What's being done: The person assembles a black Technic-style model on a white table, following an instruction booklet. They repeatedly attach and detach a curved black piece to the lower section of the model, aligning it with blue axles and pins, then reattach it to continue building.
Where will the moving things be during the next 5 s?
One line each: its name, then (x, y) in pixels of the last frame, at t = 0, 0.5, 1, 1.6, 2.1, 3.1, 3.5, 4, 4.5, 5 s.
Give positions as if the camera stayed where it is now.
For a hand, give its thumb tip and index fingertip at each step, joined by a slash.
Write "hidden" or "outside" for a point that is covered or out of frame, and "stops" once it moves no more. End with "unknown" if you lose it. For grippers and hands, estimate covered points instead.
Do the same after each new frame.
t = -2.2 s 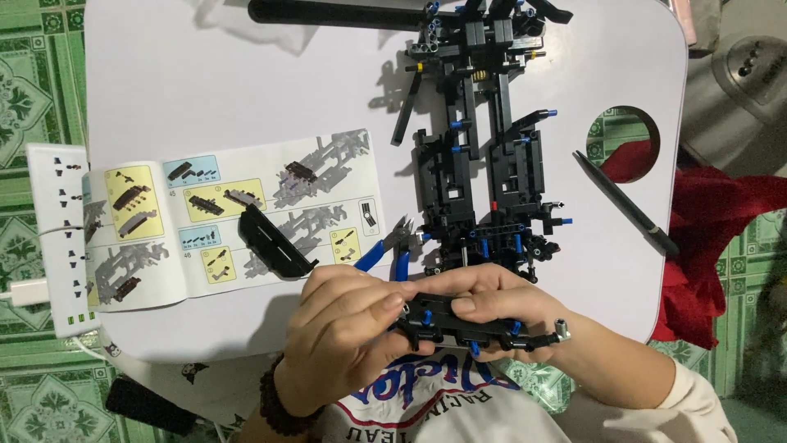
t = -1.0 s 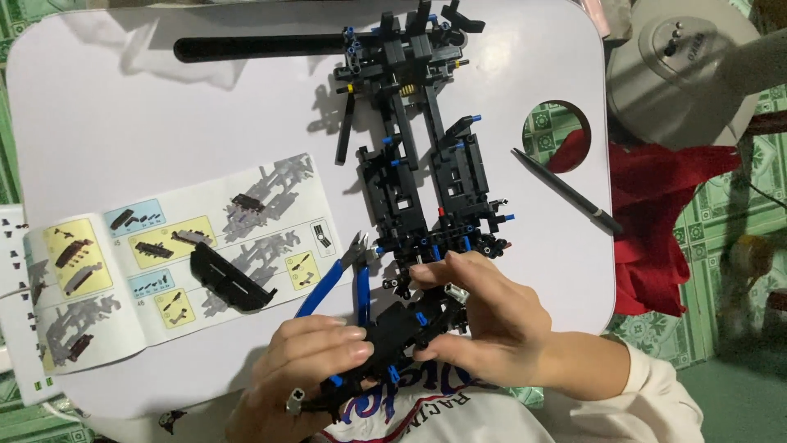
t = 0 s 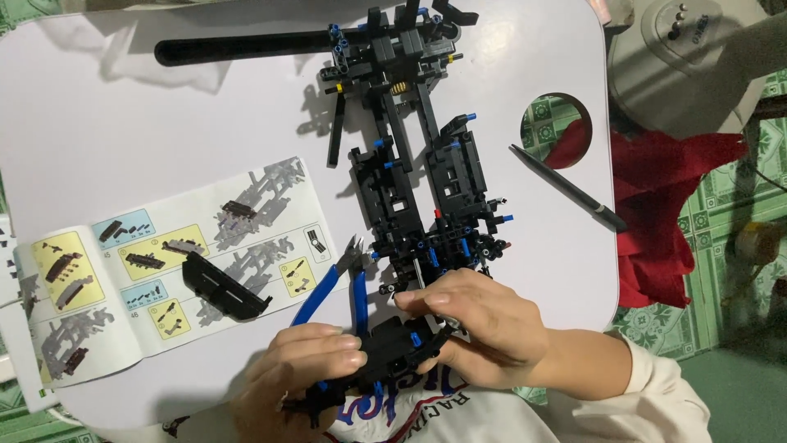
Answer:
black Technic subassembly with blue pins and silver tips: (379, 357) (362, 358) (357, 357) (368, 357) (377, 348) (428, 294) (401, 286) (394, 287) (388, 291) (377, 300)
curved black panel piece: (224, 289) (224, 289) (224, 289) (224, 289) (224, 289) (200, 288) (246, 332) (326, 322) stops
left hand: (357, 402)/(347, 364) (334, 393)/(329, 361) (321, 376)/(235, 319) (336, 378)/(223, 326) (347, 370)/(235, 321) (248, 305)/(160, 261) (251, 338)/(246, 301) (331, 332)/(317, 297) (327, 331)/(321, 290) (323, 329)/(318, 288)
right hand: (432, 350)/(430, 298) (435, 369)/(462, 255) (419, 360)/(415, 340) (445, 375)/(433, 341) (445, 359)/(445, 341) (456, 338)/(451, 288) (473, 285)/(438, 265) (425, 315)/(424, 263) (423, 318)/(422, 269) (408, 331)/(396, 268)

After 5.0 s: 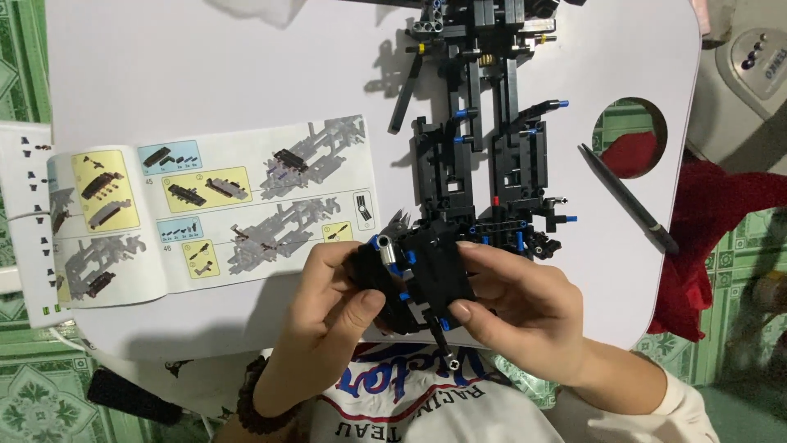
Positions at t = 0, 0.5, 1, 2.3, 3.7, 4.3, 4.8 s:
black Technic subassembly with blue pins and silver tips: (435, 278) (437, 273) (435, 276) (444, 282) (424, 301) stops
curved black panel piece: (381, 285) (380, 284) (379, 291) (389, 285) (412, 345) (418, 347) (432, 353)
left hand: (373, 297)/(372, 255) (380, 299)/(377, 255) (386, 295)/(384, 268) (387, 290)/(395, 258) (383, 328)/(374, 349) (391, 318)/(369, 353) (413, 342)/(411, 324)
right hand: (461, 315)/(464, 249) (453, 313)/(457, 241) (440, 316)/(443, 219) (436, 319)/(445, 236) (455, 314)/(420, 253) (447, 318)/(411, 258) (444, 316)/(401, 265)

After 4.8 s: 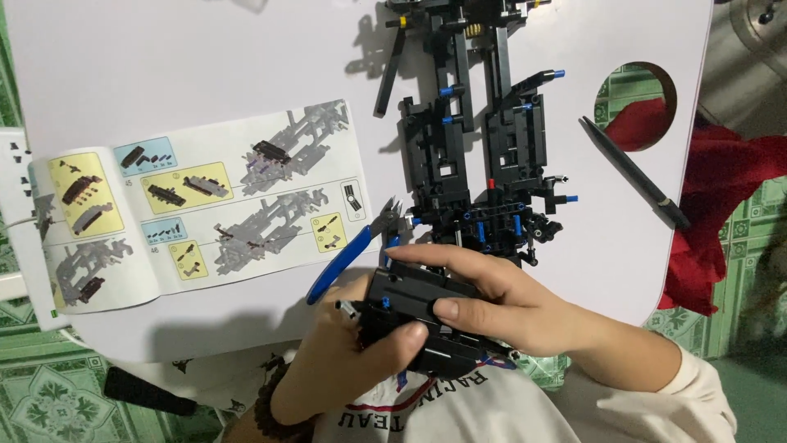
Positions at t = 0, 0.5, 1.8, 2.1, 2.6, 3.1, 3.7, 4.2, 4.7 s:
black Technic subassembly with blue pins and silver tips: (421, 298) (417, 293) (352, 317) (351, 362) (603, 273) (544, 231) (533, 219) (540, 198) (545, 199)
curved black panel piece: (430, 349) (404, 335) (327, 350) (333, 387) (592, 308) (541, 269) (521, 257) (519, 218) (525, 217)
left hand: (413, 336)/(412, 317) (415, 343)/(413, 339) (358, 346)/(331, 315) (370, 374)/(362, 376) (333, 287)/(329, 239) (443, 281)/(526, 204) (506, 285)/(546, 189) (512, 222)/(526, 187) (514, 209)/(524, 188)
right hand: (445, 308)/(398, 256) (445, 309)/(398, 249) (429, 343)/(408, 302) (425, 375)/(405, 338) (649, 314)/(677, 267) (594, 276)/(627, 227) (603, 266)/(672, 217) (504, 296)/(585, 241) (522, 292)/(584, 251)

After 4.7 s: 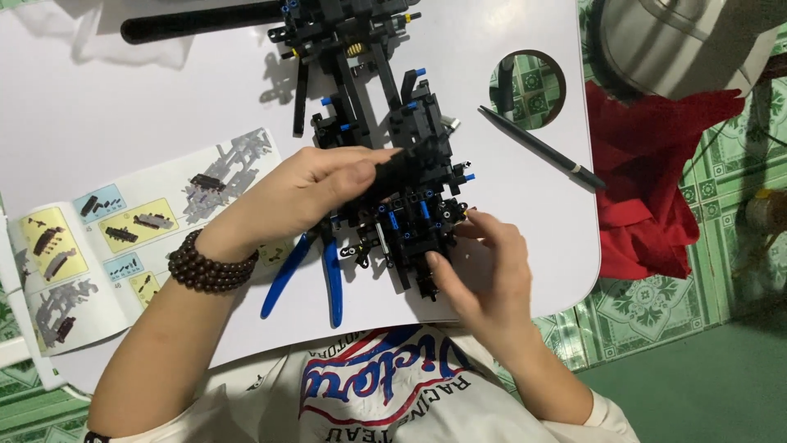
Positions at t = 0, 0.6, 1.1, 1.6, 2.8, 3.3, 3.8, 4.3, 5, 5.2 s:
black Technic subassembly with blue pins and silver tips: (408, 165) (410, 190) (408, 188) (409, 192) (411, 184) (413, 187) (402, 191) (403, 197) (400, 196) (372, 198)
curved black panel piece: (396, 183) (411, 224) (409, 221) (410, 224) (415, 221) (424, 222) (408, 227) (413, 233) (406, 220) (375, 226)
left hand: (368, 175)/(401, 161) (403, 250)/(391, 196) (402, 250)/(382, 197) (393, 251)/(383, 201) (398, 252)/(404, 191) (395, 256)/(418, 193) (398, 245)/(383, 203) (368, 245)/(370, 223) (350, 222)/(353, 201) (306, 244)/(311, 235)
right hand: (435, 258)/(474, 209) (451, 247)/(473, 213) (448, 240)/(441, 208) (444, 241)/(442, 216) (478, 198)/(478, 166) (481, 179)/(465, 167) (421, 251)/(422, 184) (434, 249)/(427, 192) (449, 215)/(462, 142) (389, 238)/(385, 160)

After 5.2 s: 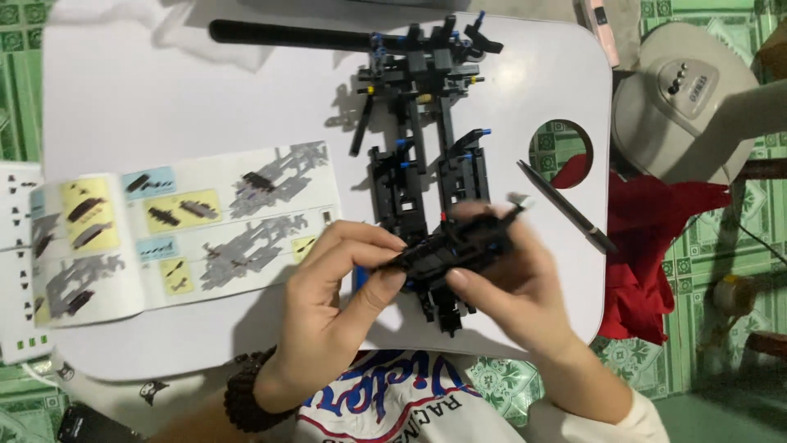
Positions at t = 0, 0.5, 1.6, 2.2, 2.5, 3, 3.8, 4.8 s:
black Technic subassembly with blue pins and silver tips: (453, 246) (380, 309) (377, 346) (387, 334) (391, 334) (389, 340) (396, 356) (411, 281)
curved black panel piece: (453, 271) (337, 337) (332, 350) (342, 345) (342, 332) (341, 341) (349, 356) (399, 311)
left hand: (400, 280)/(401, 272) (345, 346)/(346, 336) (339, 366)/(343, 363) (350, 364)/(362, 333) (353, 355)/(373, 327) (355, 368)/(368, 345) (372, 386)/(351, 396) (403, 302)/(398, 285)
right hand: (452, 282)/(459, 212) (385, 349)/(376, 322) (375, 371)/(373, 355) (394, 369)/(379, 346) (396, 372)/(385, 355) (394, 371)/(375, 353) (383, 395)/(394, 393) (515, 299)/(511, 265)

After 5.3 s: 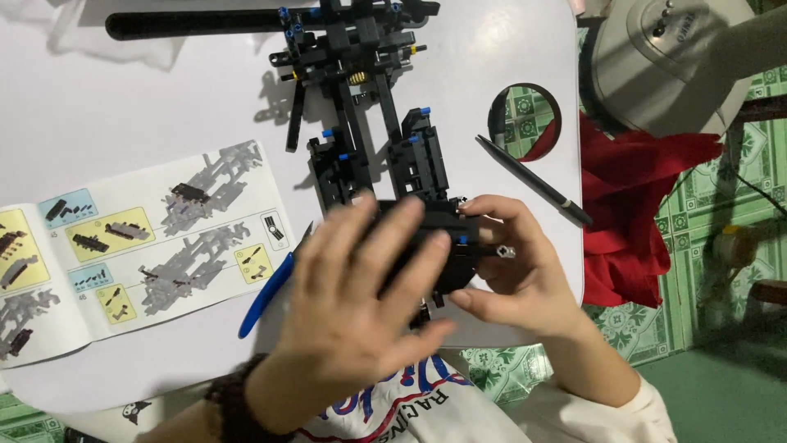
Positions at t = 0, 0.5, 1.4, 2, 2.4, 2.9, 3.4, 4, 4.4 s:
black Technic subassembly with blue pins and silver tips: (440, 236) (412, 232) (402, 230) (413, 233) (430, 275) (335, 332) (302, 389) (322, 390) (346, 343)
curved black panel piece: (448, 273) (402, 270) (406, 263) (413, 264) (413, 303) (288, 349) (261, 407) (277, 403) (299, 359)
left hand: (462, 314)/(440, 234) (412, 306)/(395, 211) (403, 310)/(378, 205) (403, 305)/(391, 227) (418, 341)/(424, 314) (286, 368)/(285, 352) (251, 431)/(273, 421) (282, 423)/(276, 441) (312, 422)/(318, 420)
right hand: (462, 304)/(471, 209) (444, 262)/(441, 214) (438, 290)/(460, 187) (441, 294)/(465, 198) (450, 307)/(452, 229) (343, 370)/(326, 316) (311, 410)/(322, 409) (327, 405)/(338, 408) (352, 366)/(349, 355)

